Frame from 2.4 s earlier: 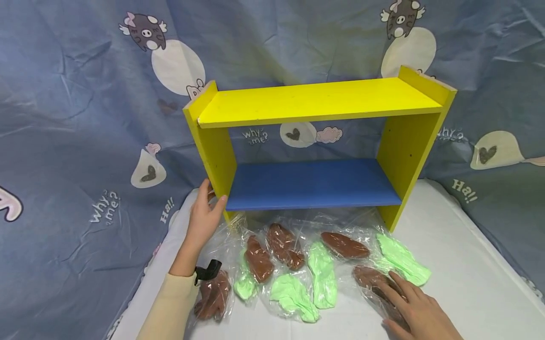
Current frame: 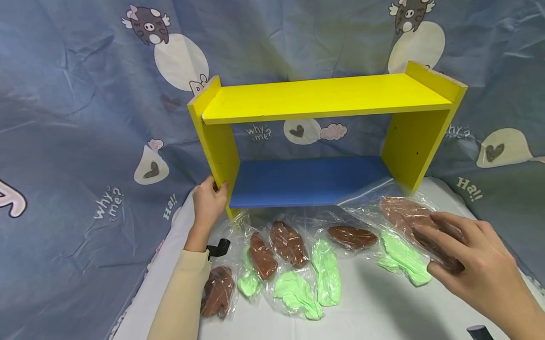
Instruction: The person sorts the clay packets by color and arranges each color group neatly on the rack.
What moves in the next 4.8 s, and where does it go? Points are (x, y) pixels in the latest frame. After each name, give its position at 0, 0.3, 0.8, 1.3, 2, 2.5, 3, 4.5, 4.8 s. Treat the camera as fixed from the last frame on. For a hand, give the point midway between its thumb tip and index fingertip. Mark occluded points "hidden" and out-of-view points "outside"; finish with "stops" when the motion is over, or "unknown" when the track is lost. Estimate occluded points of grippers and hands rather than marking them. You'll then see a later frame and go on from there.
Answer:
brown clay packet: (413, 224) (423, 196) (449, 128) (430, 69) (389, 61) (384, 77) (383, 78) (399, 84) (399, 84)
right hand: (417, 244) (428, 218) (458, 147) (439, 82) (391, 69) (385, 79) (382, 78) (349, 225) (346, 235)

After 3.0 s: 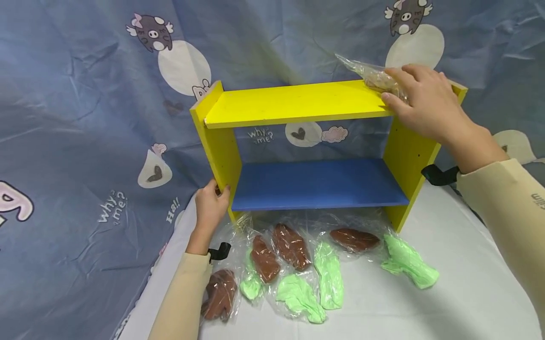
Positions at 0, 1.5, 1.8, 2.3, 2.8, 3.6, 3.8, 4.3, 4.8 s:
brown clay packet: (383, 81) (407, 88) stops
brown clay packet: (354, 240) (354, 240) (353, 238) (353, 241) (352, 247) (353, 243) (354, 235) (354, 196) (365, 107)
right hand: (382, 82) (351, 227) (348, 237) (349, 239) (350, 243) (359, 236) (360, 227) (372, 186) (386, 99)

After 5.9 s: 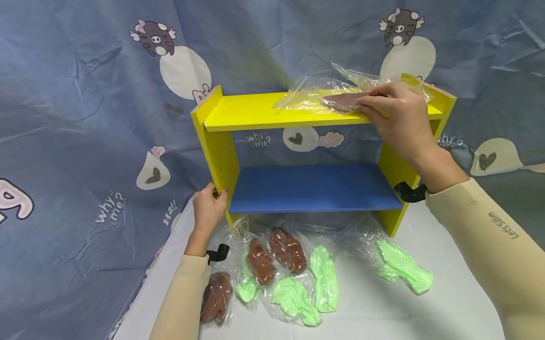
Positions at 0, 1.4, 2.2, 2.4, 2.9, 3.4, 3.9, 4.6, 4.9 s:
right hand: (355, 104) (342, 107) (347, 155) (339, 175) (307, 216) (289, 240) (286, 260) (291, 256) (296, 253)

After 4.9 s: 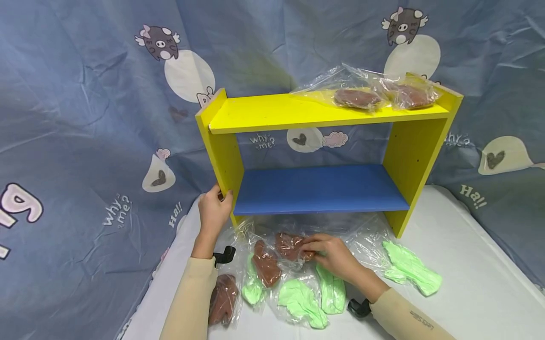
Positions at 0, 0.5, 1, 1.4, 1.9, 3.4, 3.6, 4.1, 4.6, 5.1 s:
brown clay packet: (293, 246) (297, 247) (302, 240) (304, 234) (310, 196) (321, 95) (318, 99) (320, 95) (323, 96) (325, 99)
right hand: (300, 253) (305, 251) (310, 240) (317, 233) (327, 196) (330, 94) (325, 101) (324, 104) (321, 108) (336, 116)

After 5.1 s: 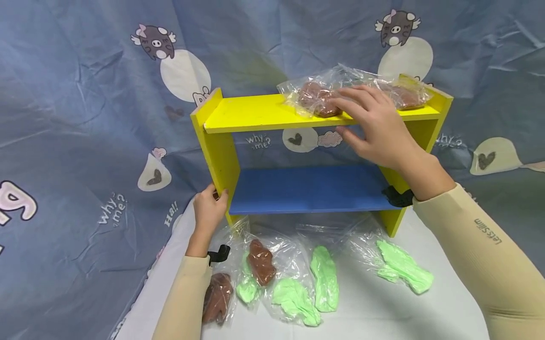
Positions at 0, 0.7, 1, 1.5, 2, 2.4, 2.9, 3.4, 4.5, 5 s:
brown clay packet: (261, 263) (261, 263) (261, 263) (261, 263) (263, 261) (261, 258) (260, 257) (258, 255) (220, 188) (203, 103)
left hand: (220, 188) (214, 184) (216, 212) (252, 249) (271, 269) (262, 277) (263, 270) (253, 262) (192, 202) (182, 110)
right hand: (329, 116) (364, 165) (360, 202) (363, 216) stops

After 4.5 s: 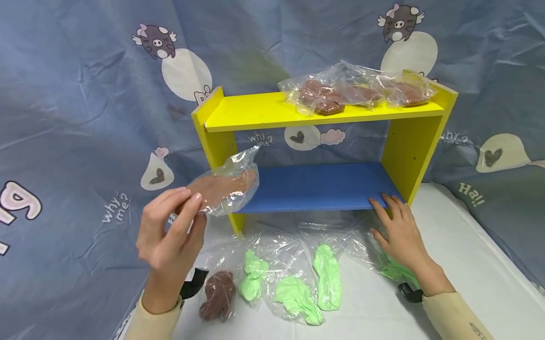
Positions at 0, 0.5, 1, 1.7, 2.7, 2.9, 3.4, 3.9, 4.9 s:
brown clay packet: (220, 188) (203, 103) (227, 105) stops
left hand: (191, 202) (180, 110) (217, 106) (216, 114) (198, 181) (197, 197) (206, 244) (220, 281) (220, 296)

